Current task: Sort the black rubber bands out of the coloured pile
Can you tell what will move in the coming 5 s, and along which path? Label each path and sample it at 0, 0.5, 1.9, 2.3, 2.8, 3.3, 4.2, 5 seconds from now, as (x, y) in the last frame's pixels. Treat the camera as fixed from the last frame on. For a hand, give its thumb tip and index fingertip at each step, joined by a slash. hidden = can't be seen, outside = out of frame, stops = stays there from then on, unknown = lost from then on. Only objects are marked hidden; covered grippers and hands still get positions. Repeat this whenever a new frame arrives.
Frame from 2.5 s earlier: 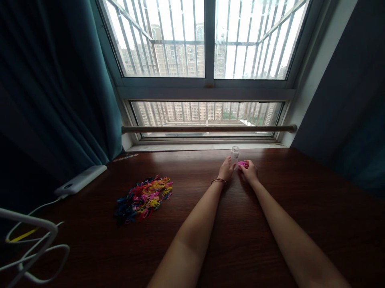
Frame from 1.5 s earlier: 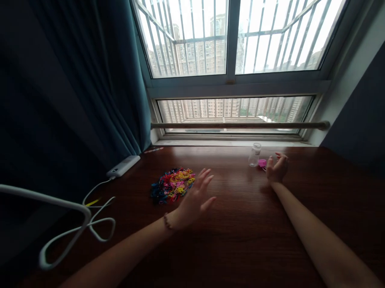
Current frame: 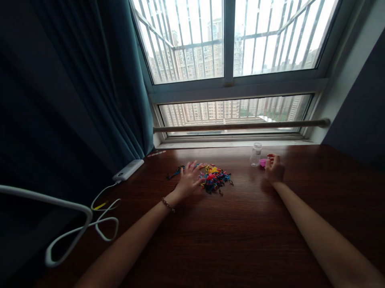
pile of coloured rubber bands: (214, 178) (213, 177) (228, 185) (225, 184) (215, 175) (218, 175) stops
left hand: (204, 179)/(202, 165) (199, 168)/(196, 164) (235, 182)/(237, 175) (223, 201)/(222, 177) (207, 177)/(205, 163) (221, 201)/(228, 199) (225, 193)/(230, 191) (223, 226)/(228, 226)
right hand: (269, 159)/(269, 156) (268, 160)/(267, 156) (268, 159)/(265, 157) (231, 174)/(230, 172) (219, 191)/(214, 181) (234, 167)/(235, 162) (236, 174)/(231, 170) (232, 209)/(226, 205)

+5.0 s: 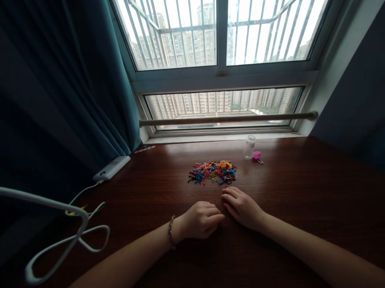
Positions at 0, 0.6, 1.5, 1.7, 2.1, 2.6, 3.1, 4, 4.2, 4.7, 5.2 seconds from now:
dark teal-black rubber band: hidden hidden (225, 205) (225, 205) (225, 205) (225, 204) (224, 204) (218, 216) stops
black rubber band: hidden hidden (203, 184) (212, 194) (217, 201) (216, 209) (215, 210) (221, 223) stops
left hand: (218, 222)/(223, 222) (218, 222)/(221, 223) (205, 185)/(204, 187) (212, 194)/(210, 195) (216, 205)/(216, 201) (214, 202)/(216, 196) (213, 205)/(217, 203) (189, 175)/(190, 175) (192, 179)/(193, 178) (191, 177)/(192, 177) (190, 176)/(191, 175)
right hand: (227, 204)/(221, 200) (227, 202)/(220, 193) (232, 196)/(228, 202) (233, 192)/(230, 198) (232, 193)/(230, 199) (228, 206)/(225, 198) (228, 202)/(225, 195) (225, 189)/(218, 189) (226, 187)/(218, 184) (230, 180)/(225, 180) (230, 182)/(225, 182)

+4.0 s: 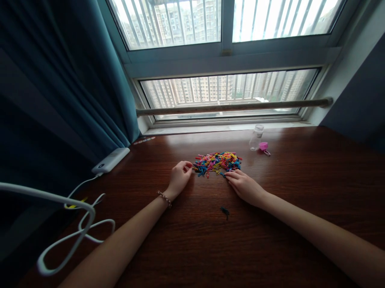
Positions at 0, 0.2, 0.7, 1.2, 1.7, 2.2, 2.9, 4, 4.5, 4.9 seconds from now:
black rubber band: hidden hidden (232, 171) (231, 173) (224, 191) (220, 194) (215, 199) stops
black rubber band: hidden hidden (196, 168) (195, 167) (194, 166) (220, 203) (215, 215) stops
left hand: (192, 168)/(193, 167) (195, 172)/(196, 171) (194, 170)/(195, 170) (193, 168)/(194, 168) (194, 165)/(196, 168) (217, 204)/(224, 204) (187, 167)/(189, 163) (195, 168)/(196, 164) (192, 167)/(193, 165) (189, 166)/(189, 163)
right hand: (231, 182)/(223, 182) (232, 181)/(223, 177) (237, 173)/(232, 173) (236, 176)/(231, 175) (229, 192)/(225, 192) (240, 170)/(237, 168) (240, 170)/(238, 165) (238, 171)/(237, 168) stops

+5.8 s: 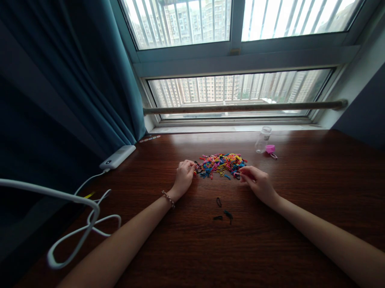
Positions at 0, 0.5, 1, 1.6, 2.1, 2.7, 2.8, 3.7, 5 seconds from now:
black rubber band: (196, 168) (197, 168) (220, 207) (218, 222) (218, 222) (218, 222) (218, 222) hidden hidden
left hand: (195, 165)/(196, 169) (196, 165)/(198, 170) (217, 207)/(220, 208) (200, 173)/(199, 174) (201, 172)/(201, 174) (200, 172)/(200, 174) (199, 170)/(198, 172) (199, 173)/(198, 173) (199, 168)/(199, 159)
right hand: (243, 175)/(240, 173) (237, 189)/(233, 186) (243, 173)/(240, 172) (242, 175)/(242, 172) (244, 172)/(243, 169) (236, 195)/(229, 194) (236, 195)/(230, 194) (233, 206)/(228, 208) (249, 171)/(244, 170)

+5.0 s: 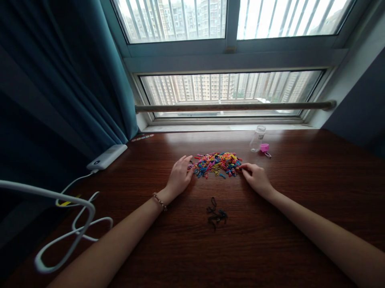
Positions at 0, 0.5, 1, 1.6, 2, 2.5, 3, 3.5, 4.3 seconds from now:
left hand: (194, 167)/(194, 158) (186, 167)/(192, 163) (185, 167)/(184, 169) (208, 189)/(212, 188) (217, 210)/(222, 210) (215, 209)/(220, 208) stops
right hand: (244, 170)/(239, 169) (248, 168)/(243, 165) (247, 170)/(239, 167) (246, 168)/(240, 163) (246, 168)/(238, 164) (247, 169)/(239, 160) (245, 172)/(236, 169) (247, 169)/(241, 164) (244, 170)/(243, 171)

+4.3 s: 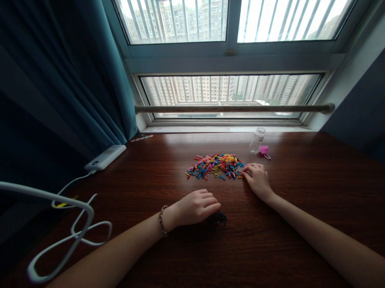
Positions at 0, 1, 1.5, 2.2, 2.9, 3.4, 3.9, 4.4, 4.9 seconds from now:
black rubber band: hidden hidden hidden hidden hidden hidden (220, 191) (220, 191) (218, 203)
left hand: (216, 210)/(219, 210) (195, 172)/(197, 171) (194, 172)/(193, 171) (187, 164)/(190, 165) (198, 176)/(197, 179) (193, 166)/(194, 170) (188, 171)/(189, 170) (190, 172)/(190, 171) (188, 174)/(191, 171)
right hand: (243, 172)/(243, 173) (245, 168)/(244, 169) (242, 173)/(240, 173) (240, 175)/(236, 176) (232, 188)/(224, 185) (237, 179)/(231, 179) (237, 179)/(231, 179) (229, 194)/(221, 190) (228, 204)/(220, 205)

